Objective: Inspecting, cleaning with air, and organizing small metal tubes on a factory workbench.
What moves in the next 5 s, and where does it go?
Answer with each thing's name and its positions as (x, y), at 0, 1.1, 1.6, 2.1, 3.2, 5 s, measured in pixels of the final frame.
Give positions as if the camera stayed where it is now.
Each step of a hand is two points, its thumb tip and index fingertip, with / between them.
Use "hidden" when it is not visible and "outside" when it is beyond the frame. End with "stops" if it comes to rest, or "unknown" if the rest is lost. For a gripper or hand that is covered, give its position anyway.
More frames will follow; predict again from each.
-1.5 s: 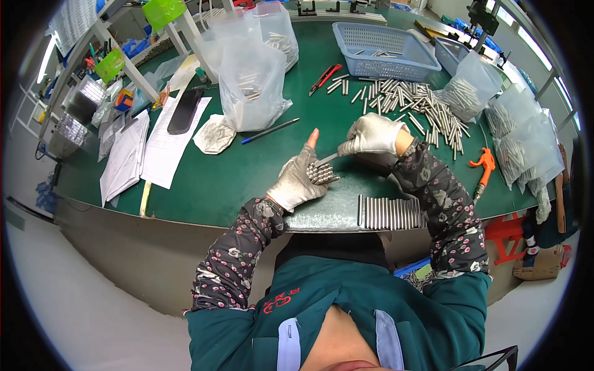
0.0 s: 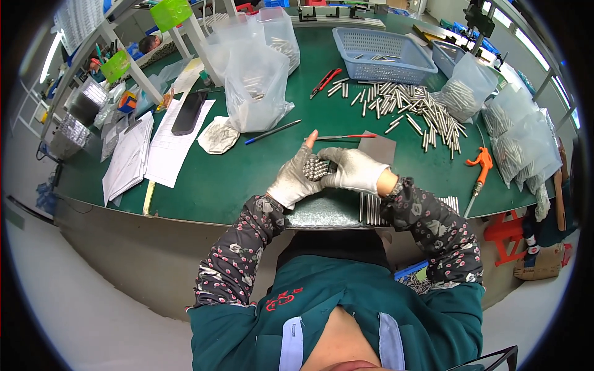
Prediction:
bundle of small metal tubes: (316, 168) (305, 166) (306, 170) (307, 170) (305, 174) (294, 179)
single small metal tube: hidden hidden hidden (311, 151) (401, 56) (369, 59)
left hand: (324, 188)/(310, 133) (316, 183)/(289, 130) (315, 184)/(295, 131) (316, 186)/(293, 132) (315, 191)/(296, 137) (304, 196)/(279, 144)
right hand: (322, 182)/(320, 162) (305, 177)/(306, 160) (307, 160)/(308, 156) (314, 148)/(313, 148) (400, 54)/(400, 51) (363, 60)/(364, 59)

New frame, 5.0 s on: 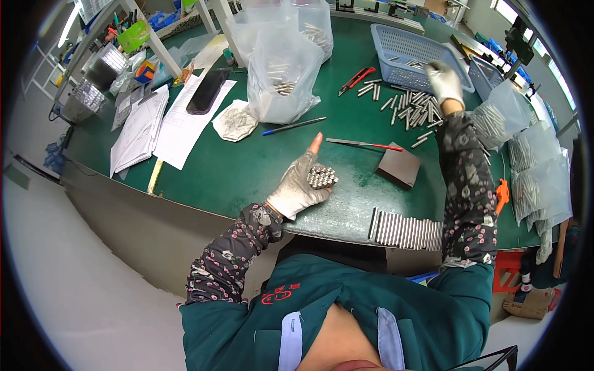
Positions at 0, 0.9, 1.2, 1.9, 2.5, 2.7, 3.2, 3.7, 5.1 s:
bundle of small metal tubes: (321, 176) (325, 174) (328, 167) (336, 169) (339, 169) (340, 169) (348, 168) (348, 168) (346, 172)
dark sanding block: (399, 165) (399, 165) (399, 165) (399, 165) (403, 172) (388, 177) (391, 152) (384, 148) (401, 156)
left hand: (327, 196)/(314, 135) (335, 197)/(329, 160) (341, 190)/(332, 157) (350, 187)/(347, 151) (347, 184)/(346, 151) (349, 186)/(348, 150) (354, 185)/(346, 139) (353, 185)/(346, 138) (350, 187)/(352, 148)
right hand: (419, 66)/(420, 65) (325, 187)/(327, 166) (329, 176)/(330, 159) (342, 176)/(343, 160) (395, 174)/(403, 148) (381, 166)/(388, 144) (374, 153)/(380, 146) (362, 155)/(371, 148) (377, 158)/(381, 147)

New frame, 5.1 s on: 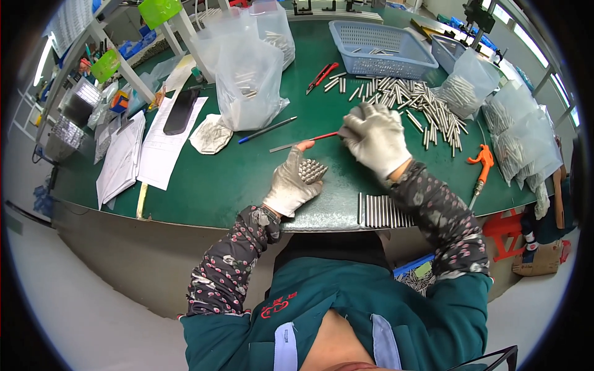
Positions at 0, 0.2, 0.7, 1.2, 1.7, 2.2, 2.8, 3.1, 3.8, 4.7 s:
dark sanding block: (353, 135) (339, 152) (354, 147) (317, 179) (310, 171) (308, 176) (349, 127) (333, 147) (355, 145) (367, 152)
left hand: (320, 183)/(311, 146) (320, 185)/(312, 148) (318, 182)/(314, 148) (321, 188)/(296, 131) (323, 188)/(296, 129) (318, 188)/(296, 132) (322, 192)/(299, 137) (320, 192)/(298, 133) (319, 191)/(304, 134) (321, 199)/(305, 158)
right hand: (335, 147)/(337, 137) (331, 162)/(334, 150) (339, 161)/(343, 150) (318, 179)/(314, 153) (314, 161)/(320, 153) (311, 167)/(316, 156) (329, 143)/(335, 139) (326, 158)/(332, 151) (347, 152)/(352, 143) (312, 185)/(311, 162)

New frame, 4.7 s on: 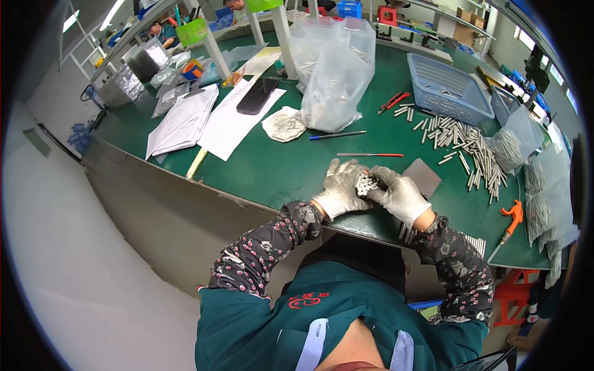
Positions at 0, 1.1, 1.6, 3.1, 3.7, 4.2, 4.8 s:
dark sanding block: (421, 177) (412, 172) (369, 191) (423, 179) (423, 179) (412, 175) (401, 158)
left hand: (368, 211)/(363, 170) (362, 200)/(363, 177) (359, 207)/(361, 178) (361, 206)/(359, 173) (366, 204)/(368, 168) (363, 203)/(368, 170) (366, 196)/(363, 163)
right hand: (367, 194)/(371, 174) (395, 180)/(406, 157) (374, 193)/(374, 176) (374, 203)/(377, 178) (358, 191)/(363, 176) (395, 185)/(404, 158) (380, 168)/(386, 154)

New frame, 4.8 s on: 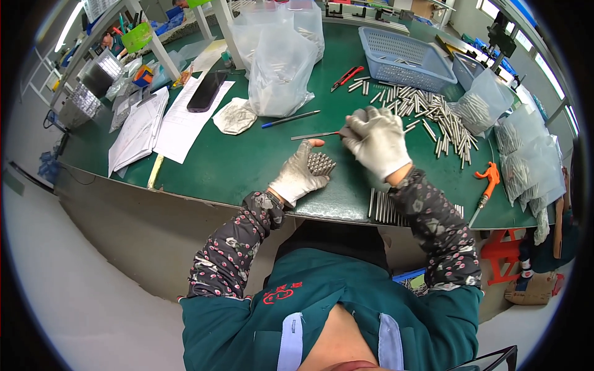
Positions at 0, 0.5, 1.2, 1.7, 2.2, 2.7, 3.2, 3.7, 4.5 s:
bundle of small metal tubes: (321, 164) (320, 166) (321, 166) (318, 168) (316, 169) (315, 167) (312, 169) (303, 173) (306, 172)
dark sanding block: (355, 134) (354, 128) (332, 139) (346, 149) (353, 146) (337, 149) (373, 156) stops
left hand: (326, 179)/(317, 145) (325, 181)/(315, 141) (322, 182)/(313, 136) (324, 183)/(321, 145) (326, 184)/(321, 155) (327, 180)/(318, 149) (323, 187)/(319, 160) (321, 197)/(313, 146) (323, 188)/(318, 156)
right hand: (334, 148)/(338, 133) (335, 142)/(341, 131) (327, 149)/(332, 139) (345, 146)/(348, 134) (347, 153)/(351, 142) (328, 159)/(333, 151) (329, 181)/(328, 160) (308, 183)/(309, 169) (315, 181)/(314, 167)

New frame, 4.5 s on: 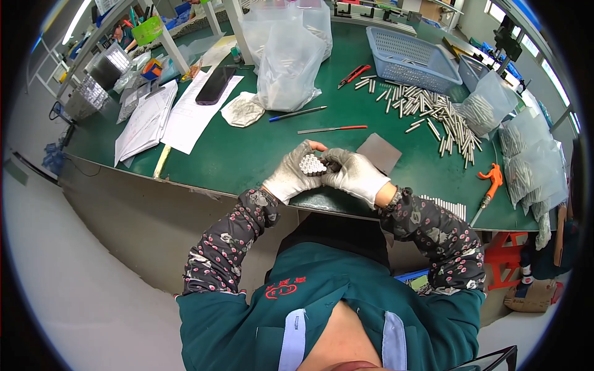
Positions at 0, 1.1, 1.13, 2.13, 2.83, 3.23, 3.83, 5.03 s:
dark sanding block: (380, 153) (374, 136) (376, 139) (378, 145) stops
orange air blow gun: (493, 177) hidden hidden (507, 167) (493, 219) (407, 189) (397, 183) (409, 188)
left hand: (329, 182)/(326, 150) (324, 180)/(318, 156) (325, 181)/(320, 157) (316, 181)/(312, 159) (326, 184)/(324, 165) stops
right hand: (321, 174)/(321, 161) (368, 143)/(379, 126) (373, 147)/(384, 127) (501, 189)/(500, 192) (476, 243)/(469, 218) (422, 216)/(425, 200) (415, 207)/(422, 195) (425, 211)/(430, 200)

